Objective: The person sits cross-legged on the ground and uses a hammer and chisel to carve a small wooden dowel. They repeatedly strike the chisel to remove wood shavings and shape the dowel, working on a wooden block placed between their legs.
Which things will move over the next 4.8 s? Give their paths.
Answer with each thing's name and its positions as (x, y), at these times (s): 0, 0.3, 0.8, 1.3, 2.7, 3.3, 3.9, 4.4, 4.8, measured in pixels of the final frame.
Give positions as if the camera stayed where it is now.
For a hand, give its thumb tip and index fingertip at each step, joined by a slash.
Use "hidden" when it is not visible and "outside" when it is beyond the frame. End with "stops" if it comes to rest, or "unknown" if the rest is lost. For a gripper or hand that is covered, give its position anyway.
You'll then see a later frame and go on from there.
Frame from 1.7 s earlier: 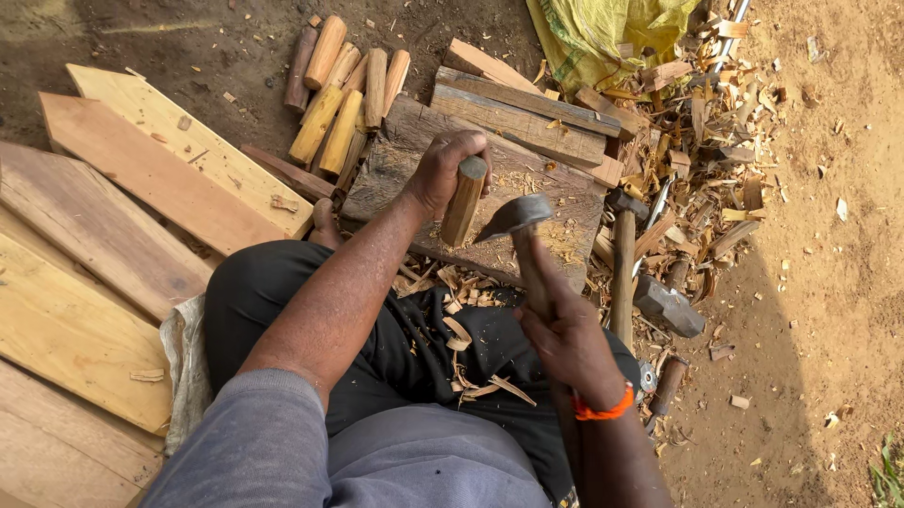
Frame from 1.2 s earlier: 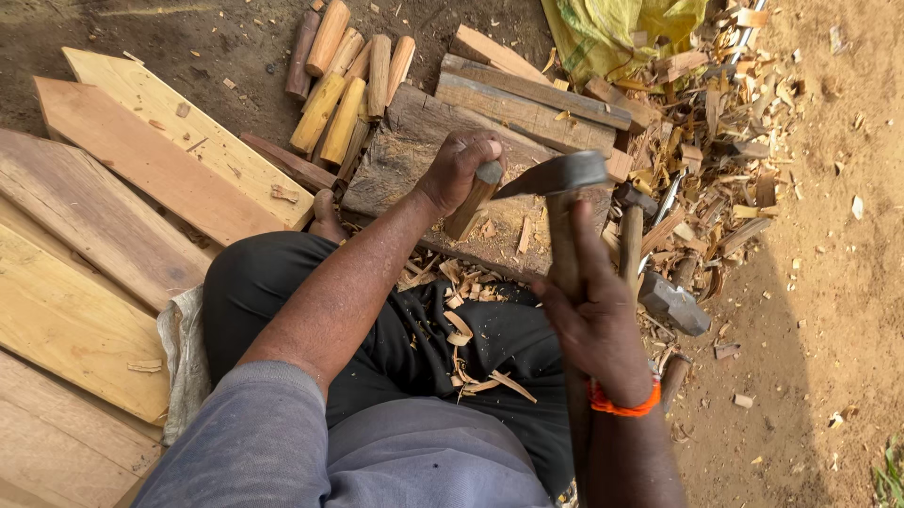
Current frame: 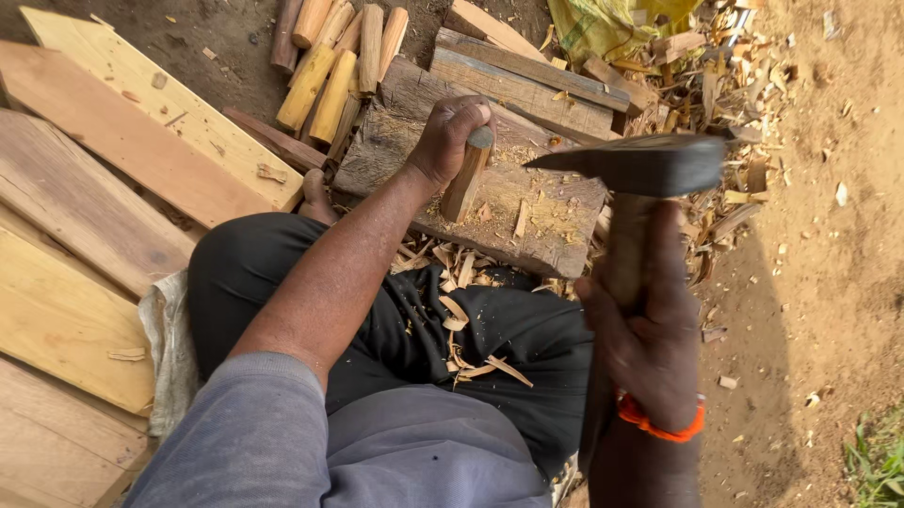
faceted wooden dowel: (468, 174) (466, 171) (470, 174) (462, 175) (455, 156) (508, 213) (416, 362) (324, 450) (319, 448)
steel-headed adze with wooden handle: (629, 261) (518, 233) (519, 240) (499, 251) (541, 245) (603, 301) (613, 291) (597, 285) (591, 295)
left hand: (488, 105)/(492, 131) (491, 107)/(492, 130) (491, 109)/(491, 133) (486, 101)/(486, 121) (469, 96)/(470, 109) (530, 242)/(519, 214) (462, 370)/(441, 330) (378, 448)/(351, 433) (370, 448)/(338, 419)
right hand: (581, 298)/(663, 225) (503, 268)/(530, 184) (497, 264)/(529, 183) (481, 283)/(500, 206) (513, 274)/(558, 189) (574, 317)/(628, 263) (592, 313)/(641, 255) (581, 308)/(631, 251) (581, 323)/(625, 264)

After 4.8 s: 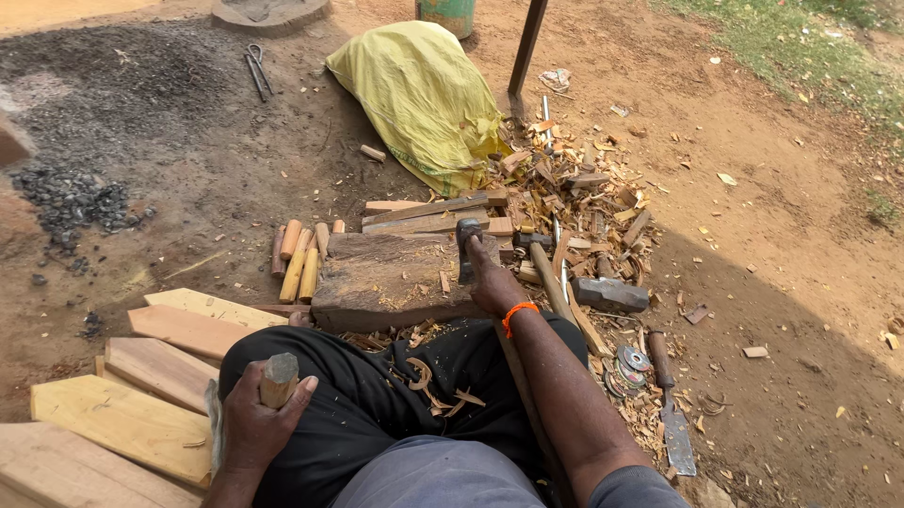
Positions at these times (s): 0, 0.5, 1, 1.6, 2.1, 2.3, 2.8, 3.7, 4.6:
faceted wooden dowel: (277, 384) (392, 251) (357, 268) (351, 211) (344, 206) (346, 206) (352, 207) (353, 207) (357, 213)
steel-headed adze with wooden handle: (476, 268) (474, 241) (471, 234) (451, 215) (439, 214) (433, 209) (426, 208) (377, 131) (391, 113)
left hand: (313, 378)/(286, 365) (404, 269)/(382, 250) (349, 275)/(355, 267) (335, 182)/(353, 184) (335, 174)/(346, 183) (338, 177)/(352, 188) (334, 175)/(360, 186) (346, 183)/(362, 191) (349, 188)/(362, 195)
right hand: (486, 291)/(478, 236) (475, 273)/(474, 219) (469, 261)/(469, 208) (446, 241)/(449, 192) (431, 240)/(436, 190) (427, 236)/(432, 186) (427, 237)/(421, 189) (370, 163)/(381, 105) (386, 159)/(395, 92)

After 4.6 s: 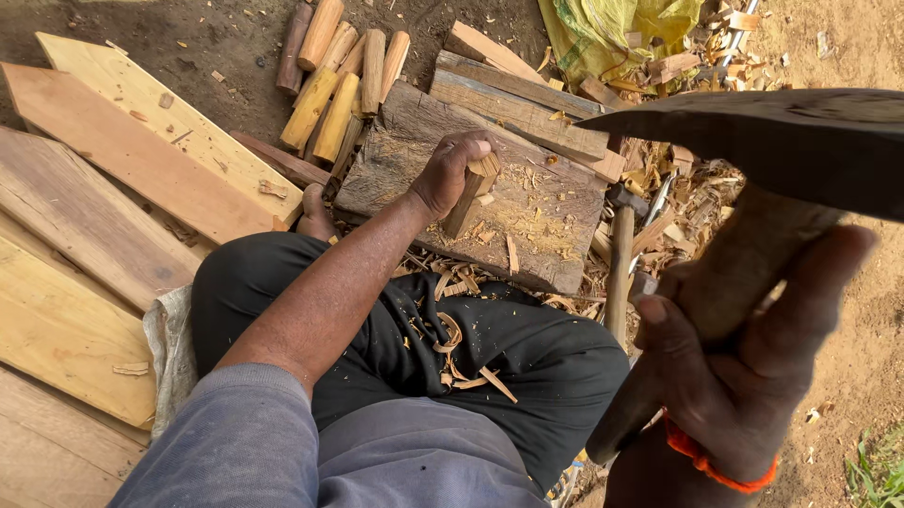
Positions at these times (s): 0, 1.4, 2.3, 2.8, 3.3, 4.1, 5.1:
steel-headed adze with wooden handle: (742, 261) (569, 243) (489, 267) (495, 268) (632, 261) (527, 232) (501, 250)
left hand: (480, 147)/(492, 164) (467, 138)/(482, 154) (459, 129)/(476, 145) (462, 120)/(479, 147) (474, 138)/(490, 159) (471, 135)/(485, 152) (467, 130)/(482, 144)
right hand: (645, 312)/(807, 250) (542, 298)/(589, 220) (480, 304)/(495, 229) (487, 306)/(504, 238) (590, 320)/(674, 243) (513, 273)/(545, 189) (493, 286)/(513, 209)

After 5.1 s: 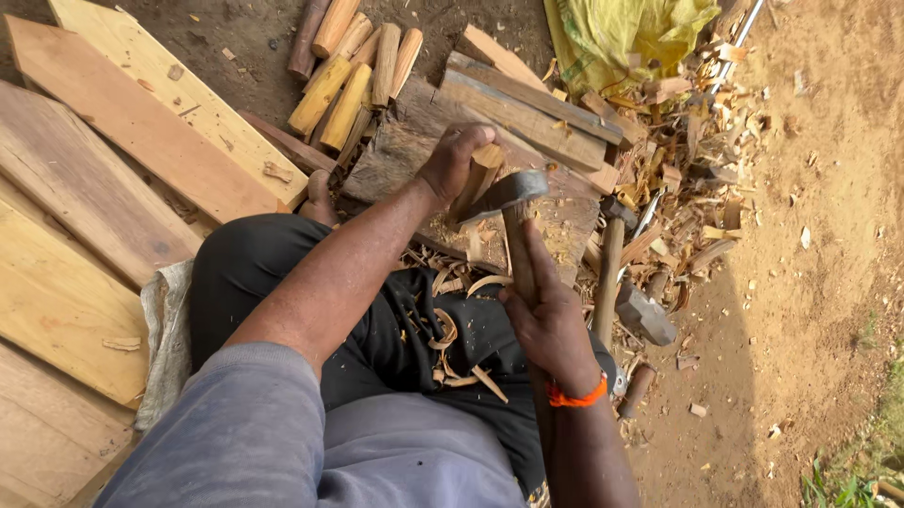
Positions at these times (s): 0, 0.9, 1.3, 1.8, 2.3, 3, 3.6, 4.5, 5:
steel-headed adze with wooden handle: (520, 250) (507, 252) (514, 258) (559, 234) (552, 231) (594, 229) (677, 248) (530, 254) (520, 255)
left hand: (489, 129)/(501, 145) (482, 123)/(497, 144) (484, 118)/(497, 144) (489, 136)/(496, 155) (487, 135)/(495, 156) (486, 124)/(496, 147) (488, 131)/(494, 150) (482, 117)/(492, 136) (476, 127)/(476, 145)
right hand: (508, 284)/(537, 210) (503, 294)/(532, 222) (501, 302)/(527, 235) (535, 281)/(578, 198) (528, 278)/(573, 194) (562, 282)/(623, 204) (616, 303)/(726, 226) (513, 299)/(541, 232) (499, 299)/(526, 230)

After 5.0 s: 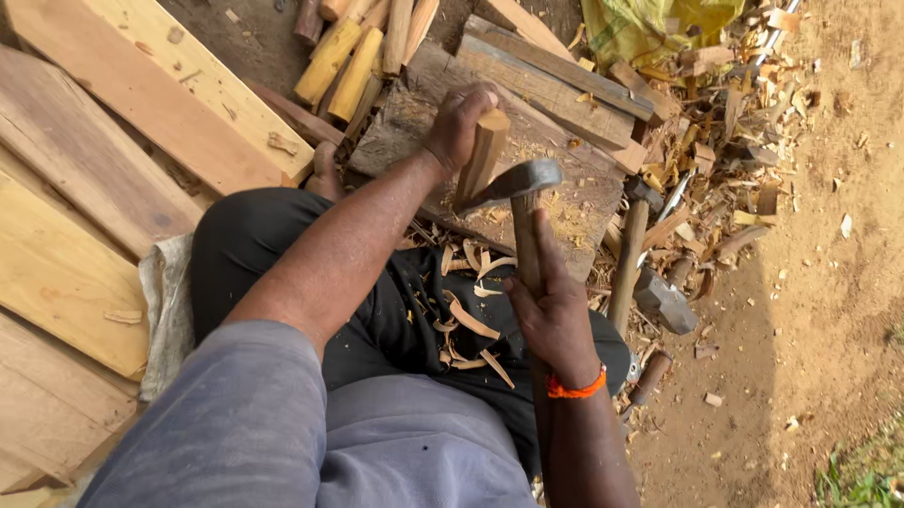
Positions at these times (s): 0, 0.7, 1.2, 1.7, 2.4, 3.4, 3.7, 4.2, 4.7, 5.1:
steel-headed adze with wooden handle: (527, 238) (532, 259) (643, 231) (657, 223) (545, 234) (511, 249) (633, 252) (580, 240) (547, 233) (566, 214)
left hand: (485, 97)/(485, 117) (487, 74)/(503, 111) (507, 124)/(515, 136) (506, 122)/(513, 132) (503, 115)/(506, 128) (498, 100)/(500, 117) (498, 104)/(504, 116) (488, 94)/(492, 106) (504, 100)/(513, 116) (503, 116)/(511, 130)
right hand: (503, 283)/(535, 212) (515, 296)/(548, 229) (593, 271)/(687, 193) (597, 263)/(693, 179) (527, 274)/(569, 193) (499, 284)/(513, 206) (579, 291)/(660, 223) (553, 280)/(607, 213) (523, 280)/(561, 205) (550, 257)/(616, 168)

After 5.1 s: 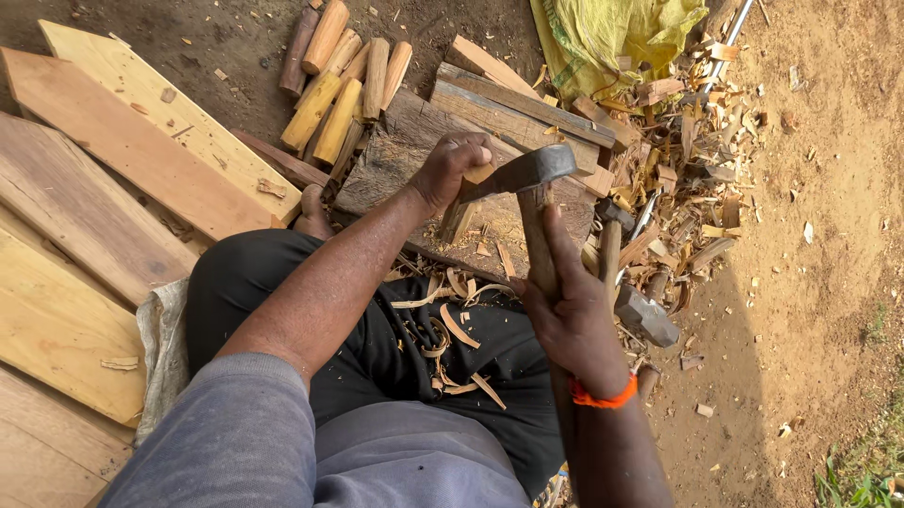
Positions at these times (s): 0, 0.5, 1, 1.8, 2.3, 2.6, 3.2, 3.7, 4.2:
steel-headed adze with wooden handle: (540, 237) (539, 238) (557, 243) (598, 251) (577, 254) (492, 268) (496, 271) (624, 253) (681, 253)
left hand: (482, 153)/(490, 165) (490, 156)/(490, 168) (487, 153)/(487, 164) (472, 143)/(474, 153) (477, 146)/(477, 154) (480, 145)/(481, 156) (491, 147)/(476, 160) (493, 146)/(497, 163) (496, 153)/(500, 168)
right hand: (531, 278)/(579, 193) (529, 279)/(578, 198) (529, 288)/(568, 206) (571, 307)/(630, 235) (538, 314)/(590, 245) (483, 301)/(505, 230) (489, 316)/(506, 245) (586, 311)/(645, 232) (629, 307)/(724, 229)

